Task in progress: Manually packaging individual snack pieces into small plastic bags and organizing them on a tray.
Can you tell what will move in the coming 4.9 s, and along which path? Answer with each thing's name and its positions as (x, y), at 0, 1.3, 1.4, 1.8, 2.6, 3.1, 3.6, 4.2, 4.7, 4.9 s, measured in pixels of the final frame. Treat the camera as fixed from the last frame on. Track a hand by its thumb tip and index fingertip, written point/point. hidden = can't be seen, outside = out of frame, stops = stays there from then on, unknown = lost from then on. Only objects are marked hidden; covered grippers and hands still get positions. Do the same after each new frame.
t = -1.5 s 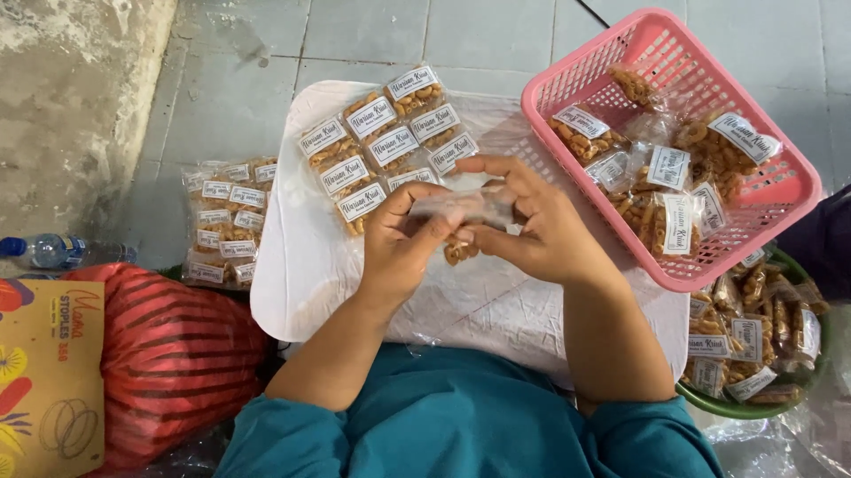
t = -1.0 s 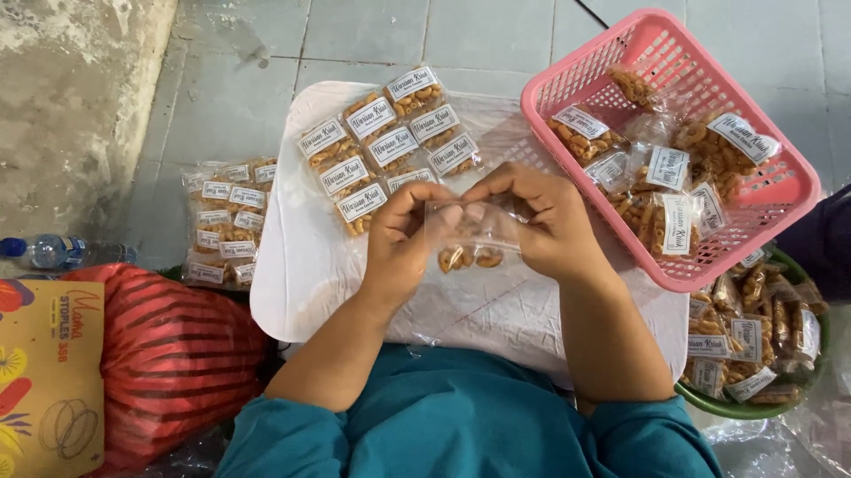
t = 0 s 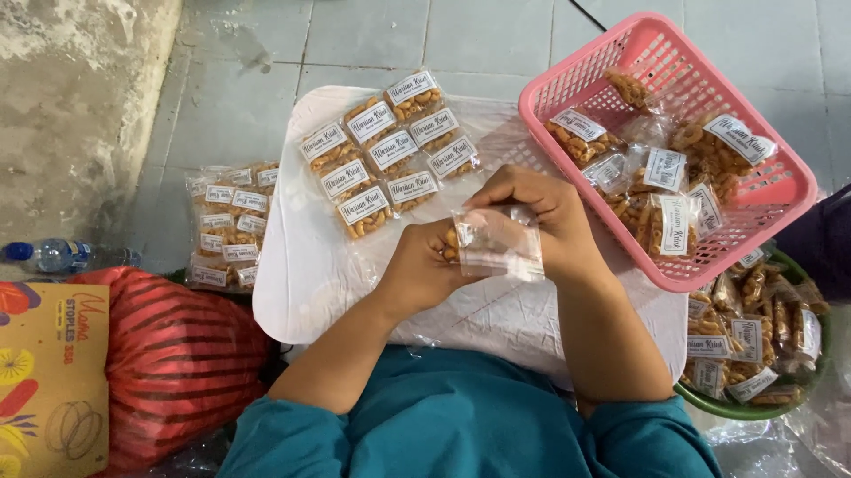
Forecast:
small labeled snack packet: (479, 242) (453, 233) (444, 232) (418, 219) (451, 215) (448, 212) (434, 193) (451, 190) (476, 229) (491, 249)
left hand: (498, 271)/(482, 256) (448, 206)/(455, 217) (431, 195)/(448, 209) (392, 191)/(427, 184) (439, 208)/(466, 206) (419, 190)/(437, 220) (385, 184)/(433, 180) (444, 209)/(425, 177) (469, 240)/(455, 236) (484, 261)/(469, 256)
right hand: (474, 221)/(473, 211) (452, 207)/(446, 193) (445, 214)/(436, 202) (438, 228)/(414, 197) (480, 191)/(486, 175) (464, 190)/(466, 181) (456, 202)/(451, 187) (478, 185)/(473, 165) (474, 260)/(468, 259) (490, 274)/(486, 274)

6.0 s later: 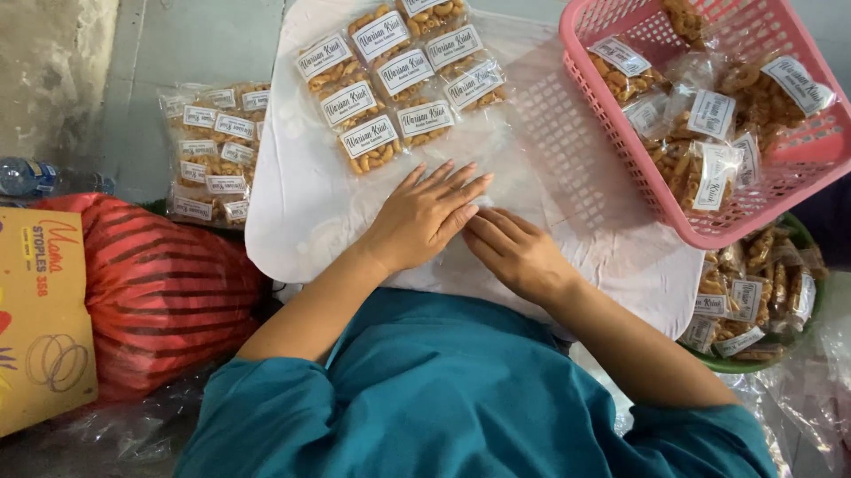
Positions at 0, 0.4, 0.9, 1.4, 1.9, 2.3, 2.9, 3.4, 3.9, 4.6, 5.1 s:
small labeled snack packet: (434, 185) (407, 181) (390, 180) (395, 180) (400, 181) stops
small labeled snack packet: (703, 178) (703, 178) (703, 178) (703, 178) (703, 178) (703, 178) (703, 178) (703, 178) (720, 168) (791, 112) (608, 168)
labeled clear snack packet: (789, 90) (789, 90) (789, 90) (789, 90) (789, 90) (789, 90) (784, 86) (672, 94) stops
left hand: (474, 210)/(492, 175) (476, 211)/(497, 174) (476, 221)/(495, 177) (424, 182)/(428, 139) (419, 181)/(427, 140) (428, 192)/(422, 136) (428, 192)/(424, 136) (429, 191)/(422, 135) (427, 191)/(422, 136) (446, 184)/(441, 138) (519, 175)/(541, 159)
right hand: (467, 234)/(466, 231) (440, 223)/(440, 224) (418, 224)/(408, 219) (412, 225)/(393, 213) (435, 243)/(407, 219) (627, 193)/(614, 181) (806, 113)/(826, 78) (736, 142)/(716, 123) (715, 189)/(743, 118) (779, 108)/(830, 79) (599, 186)/(628, 186)

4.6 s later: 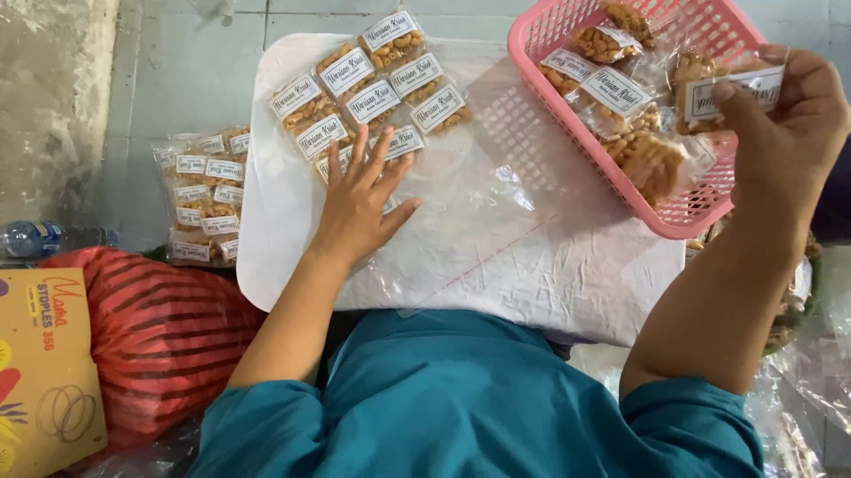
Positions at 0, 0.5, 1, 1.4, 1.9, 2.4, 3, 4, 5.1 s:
small labeled snack packet: (727, 97) (549, 169) (490, 162) (483, 181) (482, 172) (495, 184) (492, 194) (487, 186) (482, 202)
left hand: (421, 199)/(412, 155) (479, 183)/(503, 166) (476, 181)/(460, 159) (466, 191)/(460, 177) (464, 187)/(447, 180) (490, 212)/(470, 185) (490, 224)/(472, 195) (477, 198)/(465, 185) (472, 193)/(463, 184)
right hand: (725, 94)/(766, 62) (554, 186)/(578, 182) (508, 185)/(543, 114) (498, 187)/(517, 144) (471, 223)/(495, 138) (503, 172)/(496, 164) (475, 213)/(490, 173) (488, 193)/(498, 162) (478, 202)/(486, 180)

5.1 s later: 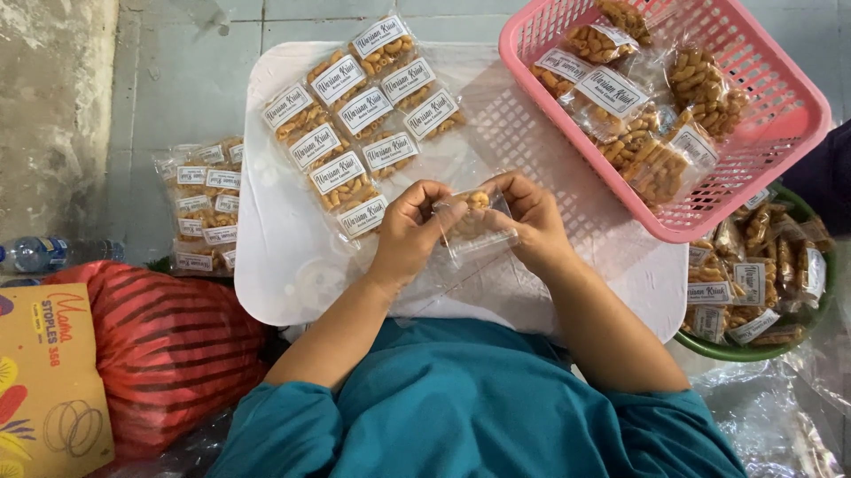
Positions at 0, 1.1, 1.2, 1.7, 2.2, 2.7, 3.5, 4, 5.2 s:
small labeled snack packet: (472, 219) (426, 186) (422, 185) (415, 182) (416, 186) (419, 187) (476, 206) (461, 224) (442, 236)
left hand: (464, 208)/(455, 198) (419, 182)/(396, 155) (417, 182)/(391, 154) (409, 177)/(377, 150) (409, 180)/(380, 151) (414, 182)/(385, 155) (480, 218)/(472, 224) (471, 223)/(473, 229) (471, 216)/(462, 206)
right hand: (472, 215)/(479, 193) (507, 188)/(501, 170) (503, 189)/(501, 171) (511, 178)/(507, 175) (495, 200)/(506, 189) (503, 182)/(508, 187) (471, 232)/(492, 216) (468, 241)/(488, 225) (486, 197)/(492, 174)

